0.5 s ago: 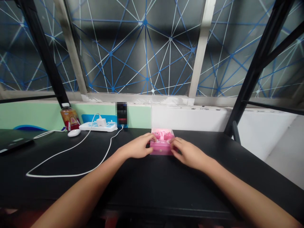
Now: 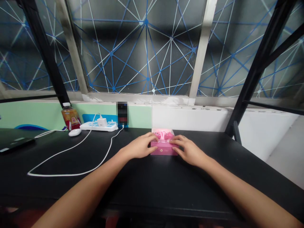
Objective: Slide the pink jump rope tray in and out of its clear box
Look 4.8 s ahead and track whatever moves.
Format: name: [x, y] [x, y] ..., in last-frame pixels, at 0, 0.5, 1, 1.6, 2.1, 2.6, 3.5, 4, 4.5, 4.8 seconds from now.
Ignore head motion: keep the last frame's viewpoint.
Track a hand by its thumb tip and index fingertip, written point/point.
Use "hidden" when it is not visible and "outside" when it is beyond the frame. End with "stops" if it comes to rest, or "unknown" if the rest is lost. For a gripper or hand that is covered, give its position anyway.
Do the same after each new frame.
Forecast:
pink jump rope: [163, 136] [163, 136] [163, 138] [164, 143] [163, 159] [165, 161] [164, 160] [164, 155] stops
pink and white cardboard tray: [163, 148] [163, 148] [163, 149] [162, 157] [163, 177] [164, 177] [164, 177] [164, 176] [166, 177] [164, 174]
clear plastic box: [163, 142] [163, 142] [163, 143] [164, 141] [163, 135] stops
left hand: [155, 148]/[161, 142] [151, 150]/[160, 143] [157, 143]/[160, 144] [158, 144]/[157, 141] [157, 138]/[155, 135] [156, 140]/[155, 138] [159, 152]/[157, 149] [159, 150]/[157, 145] [153, 141]/[155, 137] [151, 141]/[153, 139]
right hand: [175, 148]/[168, 143] [178, 150]/[168, 144] [174, 152]/[169, 145] [175, 176]/[162, 175] outside/[167, 212] [175, 152]/[173, 148] [173, 150]/[174, 150] [165, 172]/[154, 161] [166, 177]/[156, 165] [165, 171]/[155, 161]

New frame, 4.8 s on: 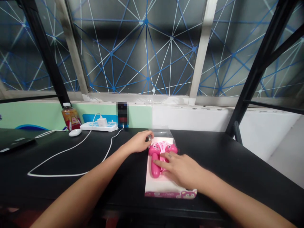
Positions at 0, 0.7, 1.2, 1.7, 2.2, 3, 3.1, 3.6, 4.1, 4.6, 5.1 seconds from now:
pink jump rope: [163, 156] [164, 145] [165, 147] [164, 140] [164, 136] stops
pink and white cardboard tray: [164, 175] [164, 159] [163, 164] [163, 151] [164, 147] stops
clear plastic box: [162, 134] [164, 137] [164, 139] [164, 139] [164, 141] stops
left hand: [151, 141]/[153, 139] [153, 143]/[158, 141] [152, 143]/[158, 141] [153, 144]/[158, 144] [158, 149]/[160, 143] [153, 148]/[159, 142] [153, 149]/[160, 142] [153, 148]/[159, 143] [156, 147]/[161, 142] stops
right hand: [165, 172]/[155, 162] [162, 162]/[163, 161] [164, 200]/[158, 179] [171, 164]/[163, 157] [173, 148]/[171, 138] [176, 149]/[173, 142] [176, 150]/[171, 145] [172, 161]/[171, 153] [173, 148]/[167, 144] [177, 149]/[167, 144] [173, 145]/[168, 144]

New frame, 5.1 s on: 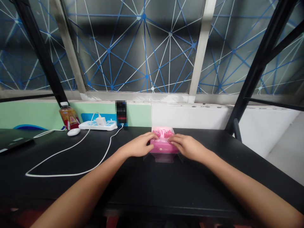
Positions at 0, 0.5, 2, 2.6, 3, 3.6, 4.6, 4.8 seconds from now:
pink jump rope: [162, 135] [162, 141] [165, 163] [166, 161] [167, 161] [165, 158] [163, 148] [164, 149]
pink and white cardboard tray: [163, 146] [162, 152] [168, 181] [168, 181] [168, 181] [165, 179] [166, 164] [161, 167]
left hand: [153, 145]/[161, 140] [156, 144]/[160, 141] [154, 137]/[154, 136] [158, 151]/[156, 150] [159, 155]/[156, 150] [159, 148]/[157, 144] [152, 143]/[157, 142] [150, 142]/[157, 140]
right hand: [172, 143]/[167, 142] [172, 166]/[165, 149] [172, 152]/[169, 154] [172, 151]/[170, 149] [171, 153]/[170, 147] [163, 178]/[153, 165] [164, 166]/[158, 154] [163, 211]/[154, 188]

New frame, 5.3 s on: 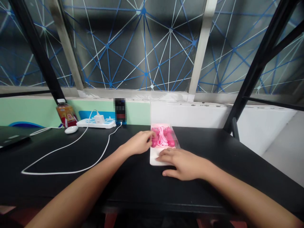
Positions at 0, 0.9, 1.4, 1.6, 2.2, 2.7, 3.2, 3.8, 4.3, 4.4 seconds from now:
pink jump rope: [163, 137] [165, 135] [165, 135] [165, 135] [165, 135] [165, 135] [165, 135] [166, 139] [171, 157] [171, 159]
pink and white cardboard tray: [162, 150] [166, 148] [166, 148] [166, 148] [166, 148] [166, 148] [166, 148] [164, 153] [171, 177] [171, 174]
clear plastic box: [163, 136] [165, 141] [165, 140] [164, 138] [164, 141] [164, 141] [166, 142] [166, 137] [167, 132] [167, 132]
left hand: [151, 141]/[156, 142] [153, 145]/[158, 141] [154, 147]/[161, 141] [154, 144]/[161, 140] [158, 147]/[161, 140] [152, 147]/[161, 141] [156, 144]/[162, 142] [158, 142]/[158, 139] [159, 135]/[158, 131] [158, 134]/[158, 130]
right hand: [166, 173]/[157, 161] [178, 149]/[174, 142] [176, 148]/[173, 144] [174, 153]/[172, 151] [173, 148]/[168, 138] [178, 148]/[168, 138] [175, 147]/[169, 140] [174, 169]/[172, 174] [188, 210]/[173, 202] [181, 165]/[174, 166]

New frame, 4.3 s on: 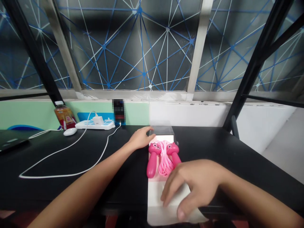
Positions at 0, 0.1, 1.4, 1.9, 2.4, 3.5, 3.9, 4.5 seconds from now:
pink jump rope: [164, 158] [164, 160] [161, 158] [162, 150] [159, 151] [161, 139] [158, 137] [159, 134]
pink and white cardboard tray: [165, 179] [165, 176] [165, 176] [164, 169] [161, 171] [159, 152] [156, 147] [156, 147]
clear plastic box: [162, 132] [162, 132] [159, 131] [161, 131] [159, 130] [161, 137] [158, 140] [159, 139]
left hand: [155, 135]/[154, 131] [154, 134]/[153, 130] [155, 150]/[152, 146] [150, 136]/[154, 130] [146, 138]/[150, 137] [149, 143]/[155, 142] [153, 150]/[155, 141] [146, 145]/[153, 140]
right hand: [181, 217]/[165, 207] [174, 166]/[168, 168] [163, 156]/[161, 146] [162, 165]/[154, 159] [159, 167]/[152, 161] [166, 172]/[156, 162] [168, 147]/[166, 134] [174, 146]/[168, 139]

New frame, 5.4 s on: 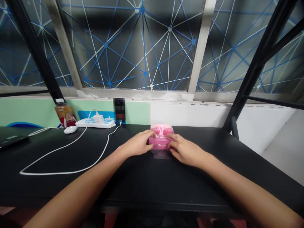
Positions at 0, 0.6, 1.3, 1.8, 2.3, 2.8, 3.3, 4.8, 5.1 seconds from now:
pink jump rope: [161, 132] [161, 132] [161, 132] [161, 132] [162, 140] [161, 140] [160, 152] [163, 155] [165, 150]
pink and white cardboard tray: [161, 143] [161, 143] [161, 143] [161, 143] [162, 153] [158, 154] [160, 169] [164, 172] [164, 170]
clear plastic box: [161, 137] [163, 140] [163, 140] [163, 140] [162, 137] [162, 136] [161, 129] stops
left hand: [152, 145]/[158, 138] [153, 148]/[158, 141] [152, 145]/[160, 141] [151, 146]/[160, 141] [156, 143]/[159, 141] [157, 139]/[157, 136] [155, 132]/[155, 130] [157, 148]/[155, 143] [161, 145]/[158, 140]
right hand: [172, 151]/[170, 150] [173, 149]/[170, 145] [176, 147]/[167, 142] [174, 145]/[169, 143] [172, 168]/[163, 146] [173, 176]/[160, 178] [181, 215]/[159, 199] [169, 146]/[169, 143] [163, 169]/[154, 158]

